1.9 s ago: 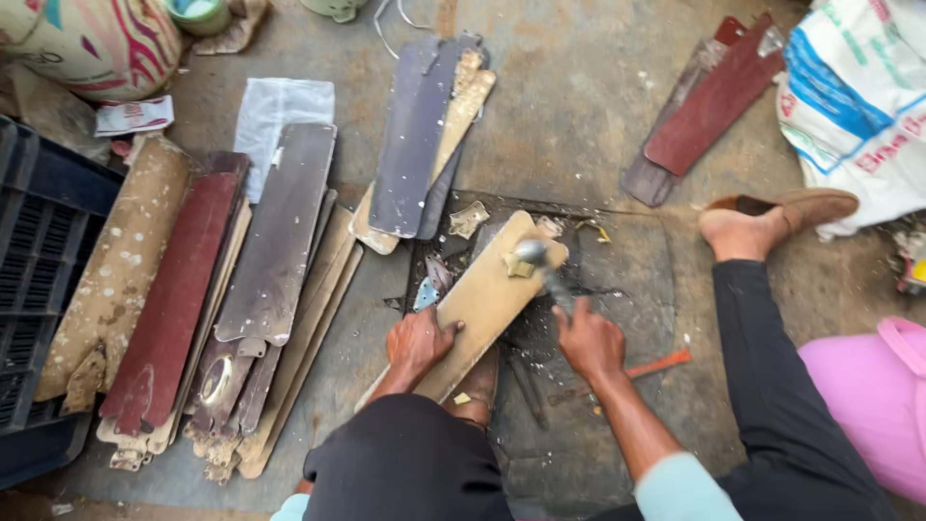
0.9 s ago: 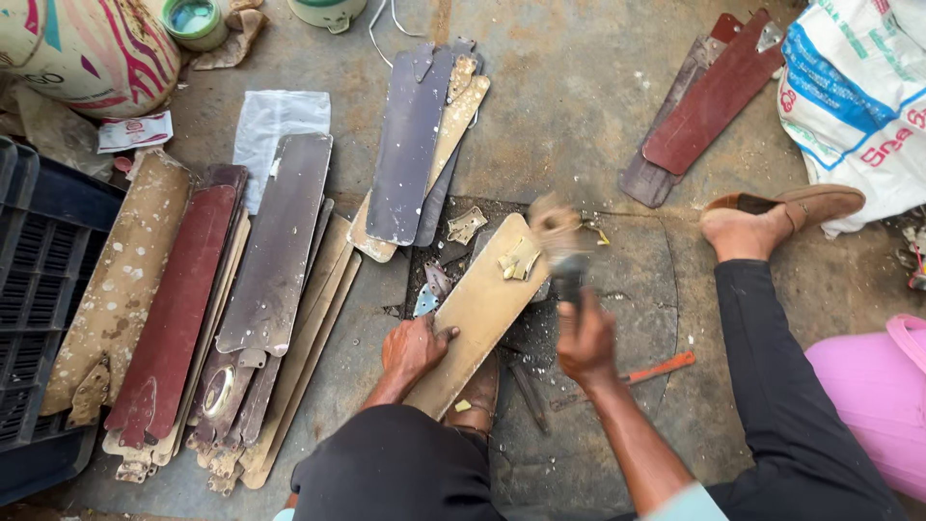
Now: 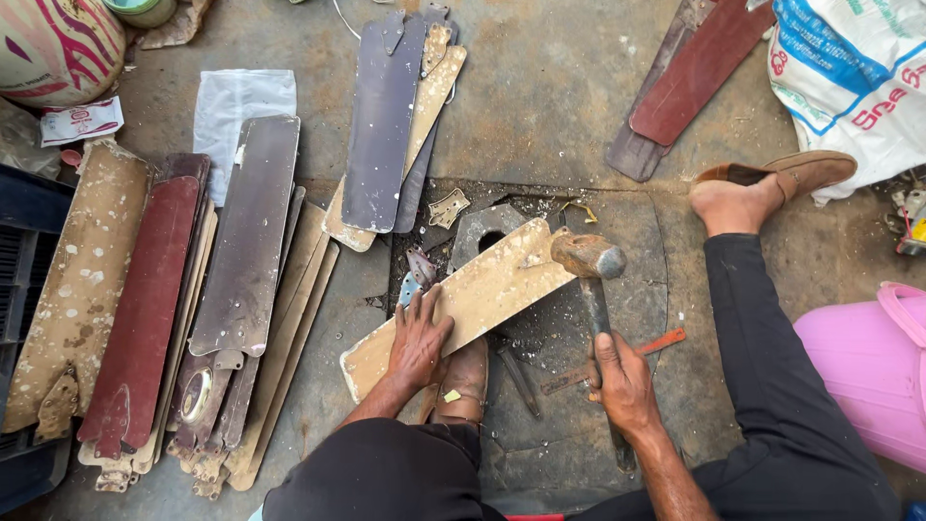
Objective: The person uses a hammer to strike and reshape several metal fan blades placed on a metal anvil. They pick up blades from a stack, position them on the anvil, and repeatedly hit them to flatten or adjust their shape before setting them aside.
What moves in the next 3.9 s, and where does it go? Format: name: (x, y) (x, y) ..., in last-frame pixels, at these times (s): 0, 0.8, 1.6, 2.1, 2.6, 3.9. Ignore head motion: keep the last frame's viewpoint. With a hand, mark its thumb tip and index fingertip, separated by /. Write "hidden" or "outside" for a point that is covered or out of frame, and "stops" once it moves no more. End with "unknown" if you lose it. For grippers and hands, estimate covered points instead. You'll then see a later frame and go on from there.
metal-handled hammer: (599, 318) (580, 327) (593, 347) (581, 374) (592, 345) (552, 263)
beige fan blade: (463, 304) (454, 310) (462, 301) (412, 280) (445, 288) (430, 291)
left hand: (443, 359)/(447, 325) (442, 366)/(459, 299) (464, 358)/(432, 280) (411, 276)/(384, 283) (439, 289)/(413, 291) (434, 286)/(407, 290)
right hand: (606, 338)/(591, 362) (584, 330)/(572, 354) (595, 346)/(581, 373) (582, 367)/(572, 394) (599, 352)/(584, 379) (556, 269)/(560, 292)

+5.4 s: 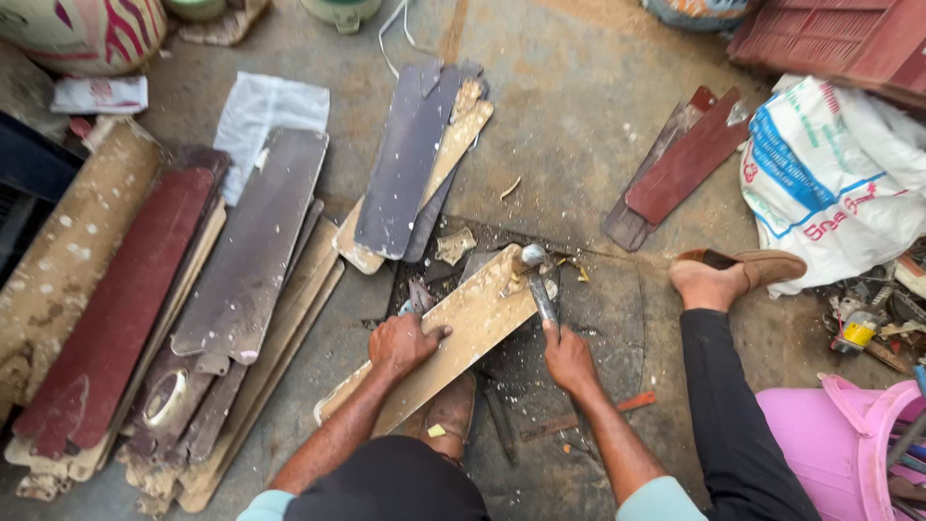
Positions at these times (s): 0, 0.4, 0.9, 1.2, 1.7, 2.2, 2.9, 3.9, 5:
metal-handled hammer: (550, 318) (787, 231) (599, 304) (763, 237) (613, 326) (577, 300) (579, 287) (570, 382) (556, 421)
beige fan blade: (437, 340) (450, 334) (445, 334) (451, 334) (462, 322) (458, 318) (459, 315) (451, 325) (441, 339)
left hand: (450, 331)/(421, 320) (452, 331)/(424, 320) (449, 330)/(418, 325) (453, 328)/(426, 314) (454, 309)/(424, 310) (459, 309)/(429, 313) (458, 310)/(427, 313) (450, 317)/(418, 303) (410, 342)/(458, 360)
right hand: (554, 314)/(560, 333) (752, 301)/(693, 299) (610, 308)/(596, 341) (708, 308)/(670, 296) (620, 338)/(601, 364) (566, 316)/(568, 326) (573, 321)/(582, 327) (574, 382)/(562, 413) (526, 427)/(533, 445)

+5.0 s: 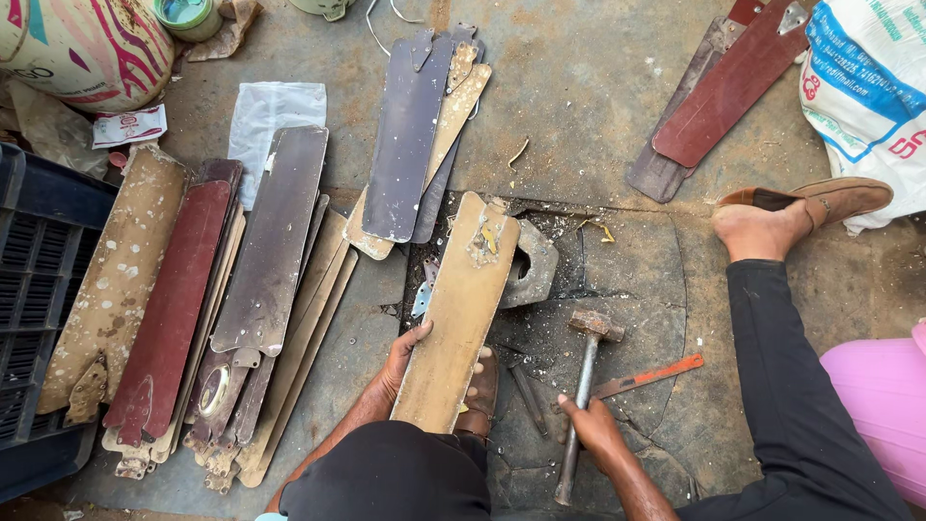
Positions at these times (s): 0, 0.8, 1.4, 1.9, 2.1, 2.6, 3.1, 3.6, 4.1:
metal-handled hammer: (583, 391) (617, 399) stops
beige fan blade: (457, 316) (523, 360) (525, 361) (526, 357) (527, 363) (508, 357) (445, 319) (495, 315) (449, 320)
left hand: (424, 321)/(478, 335) (478, 407)/(492, 402) (476, 407)/(505, 391) (478, 409)/(502, 404) (474, 408)/(498, 403) (452, 391)/(478, 398) (379, 372)/(406, 381) (469, 376)/(460, 314) (458, 366)/(442, 301)
right hand: (563, 398)/(572, 415) (580, 316)/(598, 310) (584, 325)/(597, 323) (578, 328)/(574, 339) (582, 335)/(582, 349) (628, 343)/(632, 348) (645, 345)/(641, 321) (597, 371)/(600, 351) (579, 384)/(585, 363)

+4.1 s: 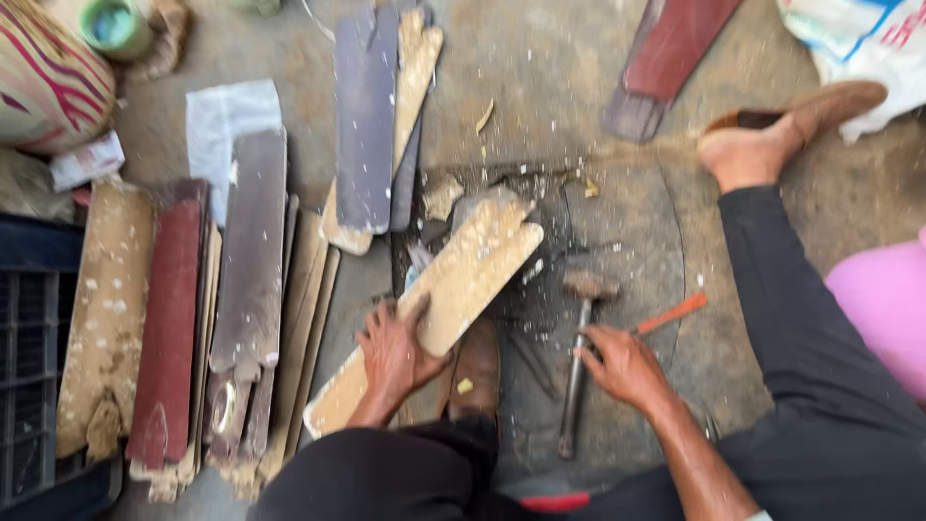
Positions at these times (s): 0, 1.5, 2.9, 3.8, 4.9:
beige fan blade: (434, 311) (464, 296) (414, 284) (462, 305) (391, 126)
left hand: (450, 356)/(425, 293) (436, 363)/(422, 316) (434, 359)/(399, 320) (431, 347)/(408, 351) (282, 322)/(224, 317)
right hand: (577, 356)/(583, 333) (668, 342)/(674, 319) (648, 326)/(653, 306) (640, 323)/(643, 305) (634, 317)/(639, 302)

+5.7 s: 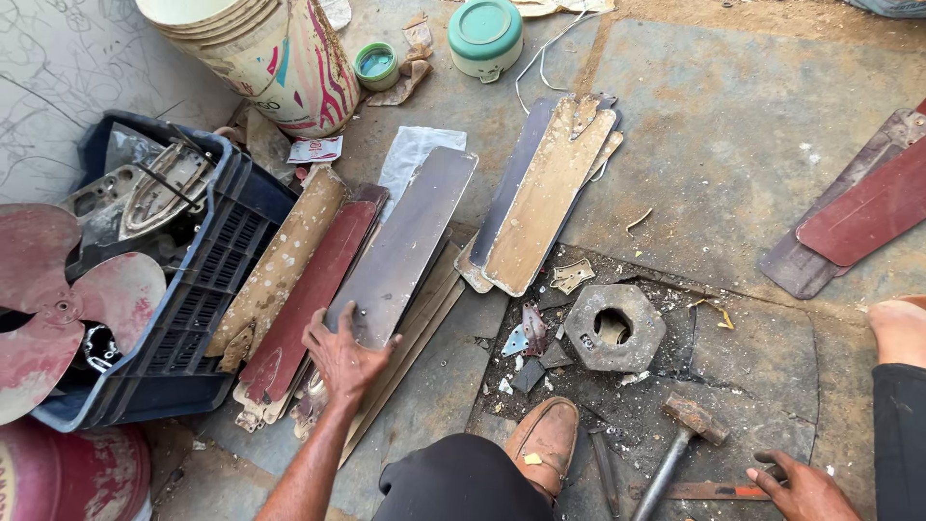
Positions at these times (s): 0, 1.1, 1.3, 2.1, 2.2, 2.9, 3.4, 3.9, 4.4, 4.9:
metal-handled hammer: (670, 460) (670, 460) (670, 460) (670, 460) (670, 460) (670, 460) (670, 460) (670, 460) (670, 460) (679, 492)
paint-speckled purple-grey fan blade: (402, 249) (531, 338) (535, 344) (572, 357) (598, 361) (639, 426) (619, 424) (601, 287) (565, 365) (573, 371)
left hand: (403, 345)/(353, 307) (482, 412)/(485, 386) (483, 413)/(490, 394) (505, 434)/(522, 402) (507, 442)/(528, 410) (486, 433)/(515, 414) (503, 390)/(517, 371) (582, 387)/(574, 350) (537, 374)/(513, 363) (551, 383)/(517, 363)
right hand: (739, 467)/(751, 453) (754, 470)/(762, 455) (755, 470)/(763, 454) (763, 480)/(772, 464) (763, 480)/(771, 463) (807, 446)/(830, 426) (694, 465)/(694, 452) (632, 427)/(621, 410) (662, 481)/(669, 469) (665, 485)/(684, 498)

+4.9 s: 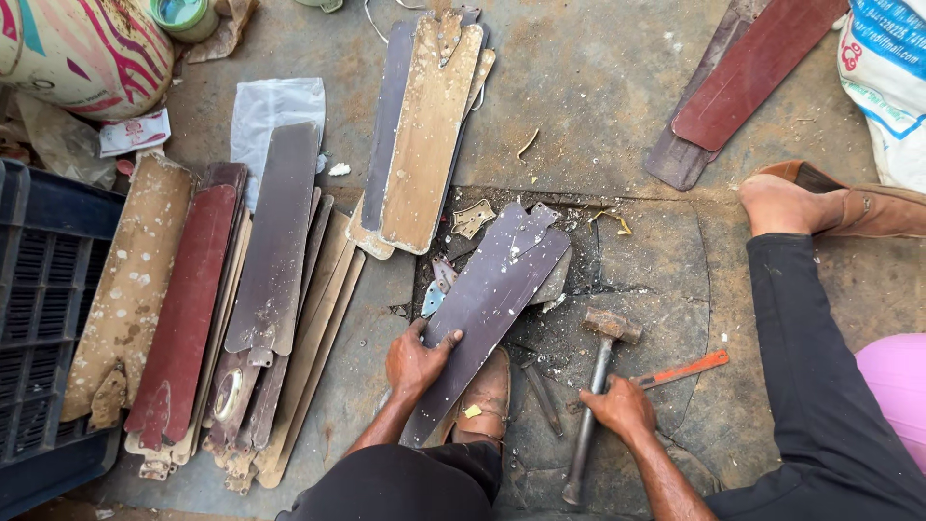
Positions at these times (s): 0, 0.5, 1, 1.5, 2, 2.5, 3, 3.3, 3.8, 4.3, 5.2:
metal-handled hammer: (595, 394) (613, 369) (810, 290) (664, 274) (599, 300) (856, 231) (663, 274) (605, 283) (738, 233) (578, 275) (718, 162)
right hand: (583, 390)/(600, 395) (603, 375)/(609, 383) (680, 297)/(672, 280) (681, 306)/(680, 323) (601, 290)/(611, 305) (691, 262)/(689, 252) (669, 301)/(660, 313) (601, 304)/(611, 308) (728, 291)/(696, 277) (608, 285)/(610, 308) (722, 247)/(690, 248)

